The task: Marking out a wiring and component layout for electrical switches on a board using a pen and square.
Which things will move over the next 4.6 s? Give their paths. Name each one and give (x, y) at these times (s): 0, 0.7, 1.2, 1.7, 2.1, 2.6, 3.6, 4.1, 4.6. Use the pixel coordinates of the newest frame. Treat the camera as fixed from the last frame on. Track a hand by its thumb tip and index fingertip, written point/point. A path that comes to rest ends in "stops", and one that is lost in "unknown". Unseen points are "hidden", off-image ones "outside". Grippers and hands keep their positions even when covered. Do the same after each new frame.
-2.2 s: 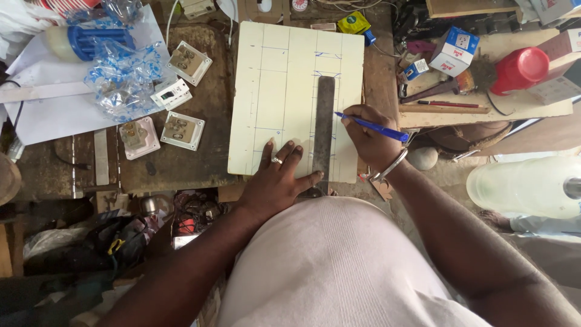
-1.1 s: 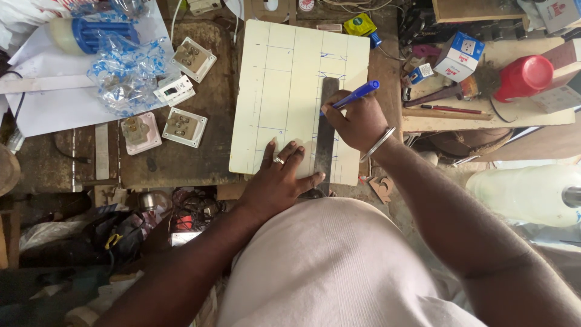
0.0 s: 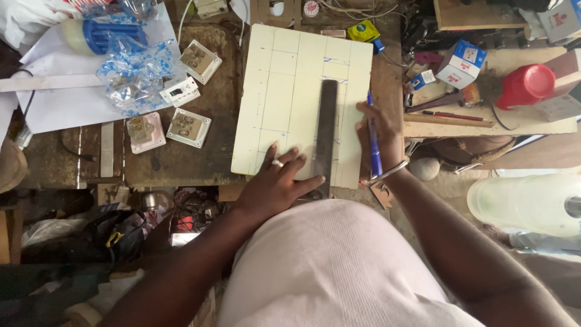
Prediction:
metal try square: (325, 134) (217, 128) (217, 98) stops
small white electrical switch: (180, 92) (180, 92) (187, 90) (289, 70) (348, 92) (346, 95) stops
left hand: (303, 189)/(321, 177) (221, 190)/(221, 164) (194, 100)/(182, 77) (281, 78)/(285, 51) (349, 90)/(348, 80) (346, 91)/(348, 81) stops
right hand: (359, 125)/(361, 109) (358, 135)/(360, 117) (359, 136)/(363, 116) (361, 139)/(376, 113) stops

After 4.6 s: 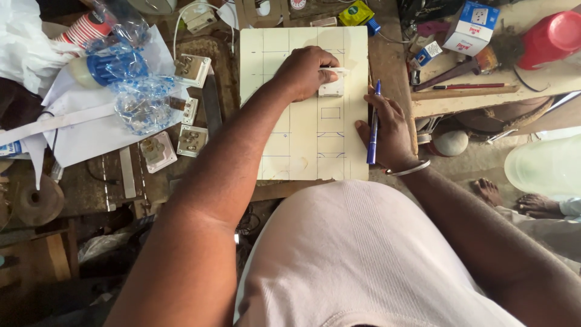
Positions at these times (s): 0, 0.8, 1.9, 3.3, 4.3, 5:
blue ballpoint pen: (374, 124) (373, 123) (392, 119) (393, 108) (307, 125) (330, 140)
small white electrical switch: (331, 82) (332, 81) (331, 84) (328, 83) (343, 85) (342, 83)
blue pen cap: (371, 153) (371, 152) (398, 141) (420, 120) (303, 146) (336, 164)
right hand: (360, 123)/(368, 97) (358, 125)/(365, 98) (375, 103)/(381, 81) (367, 98)/(367, 95) (306, 122)/(310, 106) (320, 135)/(319, 117)

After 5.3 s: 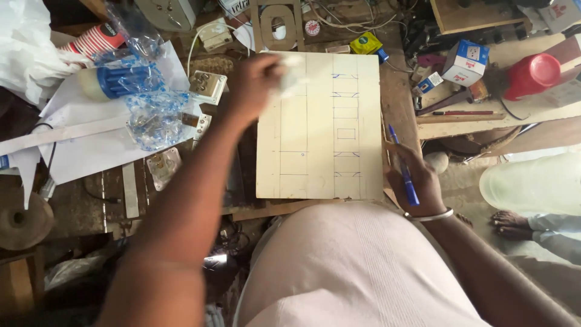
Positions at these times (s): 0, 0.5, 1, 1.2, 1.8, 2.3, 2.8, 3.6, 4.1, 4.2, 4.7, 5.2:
blue ballpoint pen: (404, 168) (393, 173) (388, 171) (387, 170) (390, 166) (380, 151) (387, 167) (389, 167) (384, 166) (385, 166) (400, 155) (389, 153)
metal try square: (234, 173) (234, 173) (234, 173) (229, 169) (308, 178) (270, 142) (298, 108) (343, 111) (346, 105) stops
cream marked layout board: (320, 126) (320, 126) (320, 126) (320, 126) (315, 125) (314, 123) (316, 146) (317, 146) (312, 140) stops
small white electrical switch: (289, 74) (178, 117) stops
blue pen cap: (411, 193) (398, 202) (393, 200) (391, 199) (394, 194) (379, 176) (392, 193) (393, 194) (390, 194) (391, 194) (420, 178) (414, 169)
left hand: (284, 73)/(285, 63) (202, 139)/(197, 122) (234, 209)/(215, 186) (233, 209)/(213, 186) (279, 215)/(288, 192) (261, 181)/(251, 161) (224, 124)/(221, 130) (319, 54)/(309, 54) (325, 58)/(314, 56) stops
right hand: (388, 171)/(393, 146) (370, 197)/(384, 153) (364, 200)/(380, 153) (363, 200)/(381, 150) (366, 194)/(383, 145) (355, 171)/(377, 131) (365, 192)/(379, 148) (368, 191)/(380, 152) (365, 189)/(376, 151) (365, 189)/(376, 152) (386, 150)/(384, 135) (376, 148)/(373, 138)

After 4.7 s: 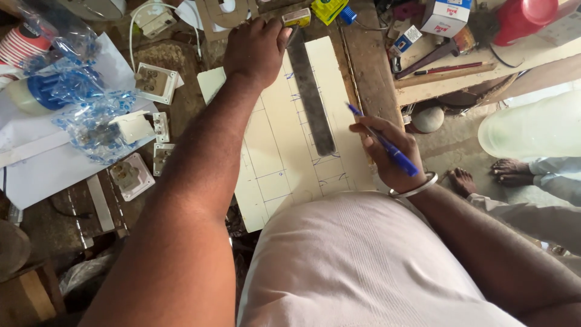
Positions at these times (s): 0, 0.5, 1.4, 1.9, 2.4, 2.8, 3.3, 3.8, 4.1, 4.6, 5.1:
blue ballpoint pen: (382, 140) (370, 138) (362, 128) (374, 126) (352, 139) (340, 139) (339, 141) (329, 122) (353, 123) (418, 138) (368, 103)
metal try square: (311, 95) (309, 94) (309, 95) (308, 94) (305, 94) (302, 93) (302, 94) (301, 90) (304, 93) (305, 89) (287, 107)
blue pen cap: (406, 164) (399, 154) (386, 140) (401, 143) (381, 152) (366, 148) (361, 150) (350, 131) (385, 133) (455, 152) (402, 108)
left hand: (287, 31)/(274, 31) (286, 30)/(274, 28) (287, 30)/(273, 31) (285, 29)/(272, 32) (279, 27)/(265, 36) (277, 27)/(264, 36) (278, 28)/(264, 35) (277, 26)/(263, 36) (277, 25)/(263, 35) (276, 17)/(264, 22) (249, 28)/(244, 42)
right hand: (366, 137)/(363, 118) (354, 136)/(351, 122) (343, 123)/(342, 116) (351, 118)/(353, 108) (326, 136)/(323, 125) (317, 137)/(315, 128) (315, 137)/(312, 130) (309, 120)/(305, 111) (326, 117)/(324, 109) (384, 126)/(387, 124) (334, 104)/(336, 97)

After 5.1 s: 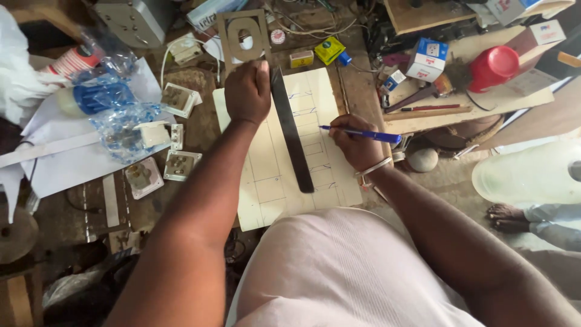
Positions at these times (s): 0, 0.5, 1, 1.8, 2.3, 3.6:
blue ballpoint pen: (360, 133) (352, 130) (363, 146) (371, 157) (360, 171) (353, 93)
metal try square: (290, 131) (171, 194) (136, 180) (117, 149) (120, 148) (114, 163)
blue pen cap: (389, 138) (378, 133) (394, 148) (404, 165) (396, 178) (382, 95)
left hand: (265, 65)/(260, 76) (157, 152)/(182, 166) (130, 198)/(149, 199) (114, 192)/(127, 180) (155, 180)/(142, 178) (223, 165)/(203, 150)
right hand: (331, 131)/(333, 126) (324, 130)/(325, 127) (333, 147)/(332, 142) (343, 155)/(342, 148) (330, 171)/(329, 162) (328, 97)/(325, 92)

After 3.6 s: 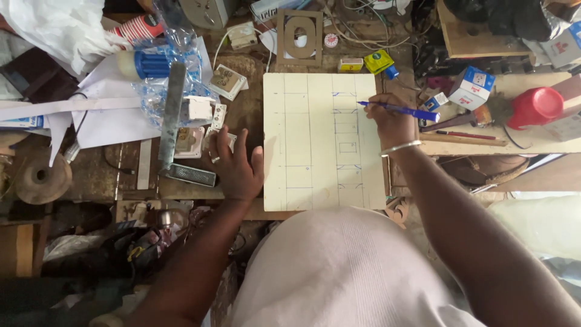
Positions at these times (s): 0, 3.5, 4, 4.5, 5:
blue ballpoint pen: (398, 109) (418, 146) (359, 189) (461, 136) (391, 193)
blue pen cap: (426, 115) (404, 146) (334, 195) (268, 175) (314, 194)
left hand: (260, 150)/(245, 132) (292, 164)/(280, 144) (344, 206)/(331, 199) (283, 170)/(290, 184) (326, 204)/(327, 205)
right hand: (372, 108)/(370, 103) (456, 184)/(445, 163) (367, 195)/(363, 179) (448, 142)/(452, 134) (387, 200)/(374, 187)

